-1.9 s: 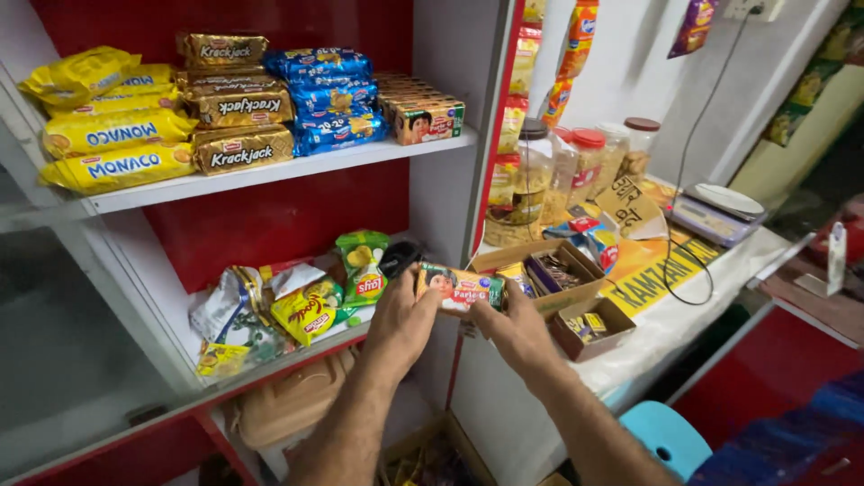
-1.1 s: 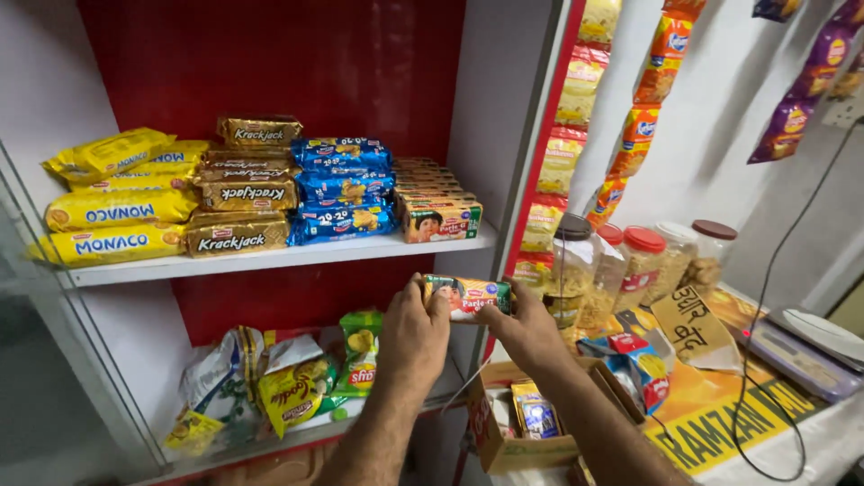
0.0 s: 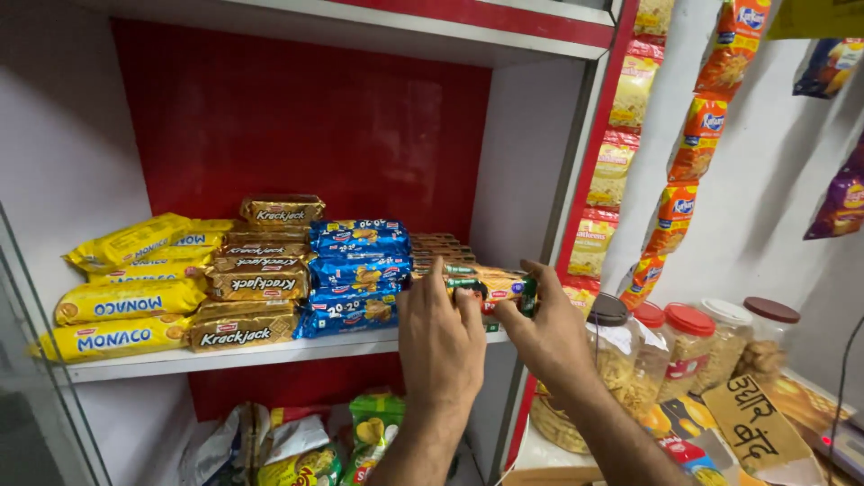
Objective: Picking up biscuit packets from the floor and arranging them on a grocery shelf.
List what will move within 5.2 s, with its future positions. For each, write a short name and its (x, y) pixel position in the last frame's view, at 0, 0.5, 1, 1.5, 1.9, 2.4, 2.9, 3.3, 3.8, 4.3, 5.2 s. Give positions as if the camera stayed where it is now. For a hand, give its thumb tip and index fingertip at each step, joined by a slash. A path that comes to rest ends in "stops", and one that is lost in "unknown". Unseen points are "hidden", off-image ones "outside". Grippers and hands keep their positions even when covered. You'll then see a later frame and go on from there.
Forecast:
Parle-G biscuit packet: (486, 290) (472, 267) (464, 257) (460, 247) (456, 247) (457, 245) (450, 241) (450, 240) (439, 238) stops
left hand: (462, 290)/(437, 258) (448, 278)/(428, 231) (436, 261)/(428, 228) (444, 262)/(435, 228) (443, 261)/(438, 233) (440, 265)/(433, 236) (437, 257)/(430, 236) (439, 266)/(432, 231) (440, 264)/(432, 265) (443, 266)/(436, 273) (446, 275)/(436, 269)
right hand: (502, 303)/(530, 263) (490, 274)/(504, 243) (482, 274)/(496, 237) (476, 265)/(493, 226) (474, 266)/(483, 242) (472, 270)/(476, 251) (470, 271)/(465, 254) (465, 271)/(456, 265) (460, 269)/(450, 261) (469, 262)/(474, 273) (466, 272)/(471, 283)

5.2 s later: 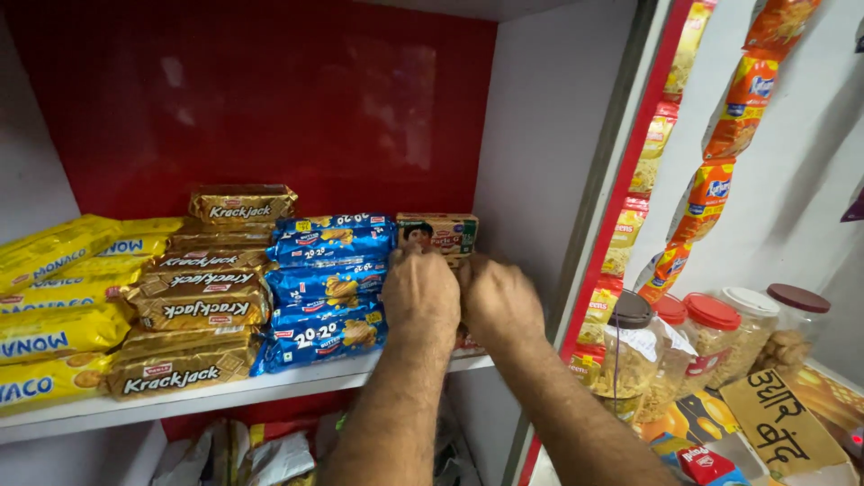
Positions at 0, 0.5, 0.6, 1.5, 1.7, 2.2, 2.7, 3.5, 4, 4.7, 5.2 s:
left hand: (439, 269)/(428, 261) (455, 275)/(442, 278) (456, 279)/(440, 279) (452, 287)/(442, 279) (447, 287)/(437, 276) (438, 308)/(425, 281) (426, 361)/(418, 325) outside unknown
right hand: (464, 267)/(469, 279) (472, 273)/(477, 285) (471, 276)/(473, 286) (472, 277)/(479, 262) (465, 290)/(480, 261) (468, 325)/(486, 276) (465, 391)/(481, 324) unknown

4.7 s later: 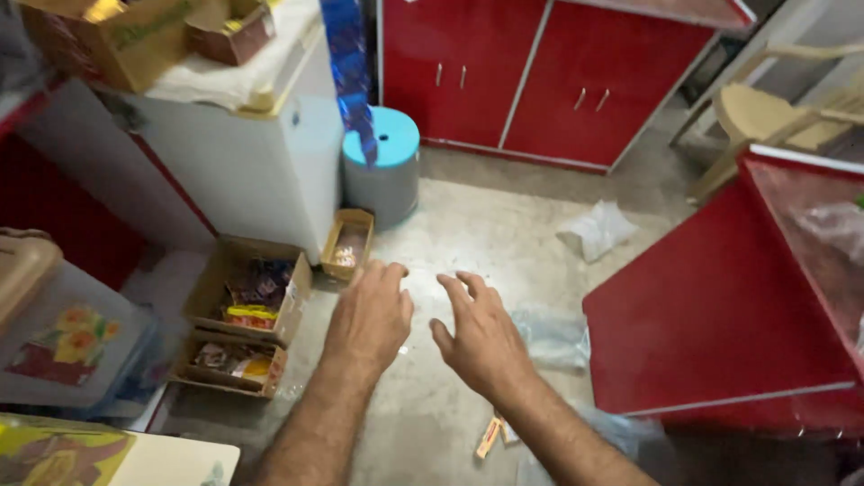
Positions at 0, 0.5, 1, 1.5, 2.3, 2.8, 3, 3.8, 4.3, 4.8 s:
Parle-G biscuit packet: (508, 431) (508, 431) (508, 431) (470, 404) (459, 399) (462, 391) (464, 389) (467, 394) (474, 404) (478, 415)
Parle-G biscuit packet: (487, 436) (487, 436) (487, 436) (487, 436) (470, 415) (461, 404) (465, 403) (468, 401) (477, 419) (476, 414)
left hand: (409, 293)/(404, 274) (480, 352)/(478, 339) (473, 369)/(474, 356) (466, 384)/(469, 374) (463, 384)/(464, 376) (460, 381)/(453, 373) (455, 378)/(451, 372) (459, 400)/(453, 362) (462, 388)/(460, 360) (465, 351)/(461, 346)
right hand: (435, 324)/(443, 276) (493, 373)/(501, 342) (480, 380)/(487, 358) (471, 390)/(476, 377) (466, 396)/(471, 376) (468, 388)/(474, 365) (462, 395)/(468, 374) (458, 397)/(470, 378) (464, 381)/(474, 356) (474, 356)/(486, 347)

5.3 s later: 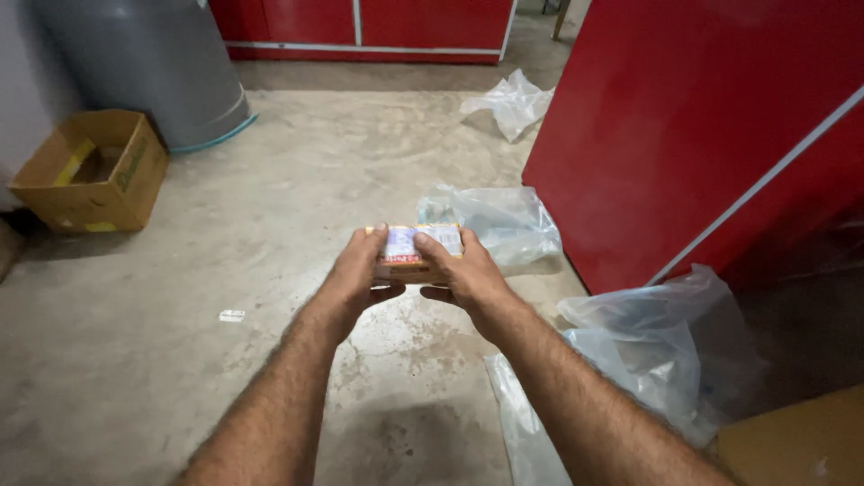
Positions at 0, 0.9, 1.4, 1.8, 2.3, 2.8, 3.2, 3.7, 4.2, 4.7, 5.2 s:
Parle-G biscuit packet: (416, 246) (408, 292) (411, 272) (411, 262) (413, 281) (424, 280) (426, 272) (427, 276) (414, 281) (415, 276) (413, 270)
Parle-G biscuit packet: (412, 274) (380, 270) (411, 300) (398, 300) (406, 312) (407, 315) (408, 312) (410, 311) (405, 308) (408, 305) (411, 301)
left hand: (380, 227)/(392, 242) (378, 274)/(378, 251) (371, 269)/(387, 268) (360, 266)/(377, 269) (367, 267)/(395, 276) (374, 275)/(401, 283) (364, 259)/(394, 287) (388, 258)/(387, 277) (400, 279)/(387, 262) (407, 282)/(385, 253) (395, 263)/(392, 258)
right hand: (420, 235)/(432, 238) (435, 258)/(428, 262) (443, 218)/(450, 232) (452, 239)/(454, 246) (448, 269)/(447, 256) (461, 269)/(464, 252) (464, 264)/(465, 242) (461, 282)/(464, 252) (430, 300)/(442, 263) (435, 304)/(453, 248) (429, 259)/(432, 254)

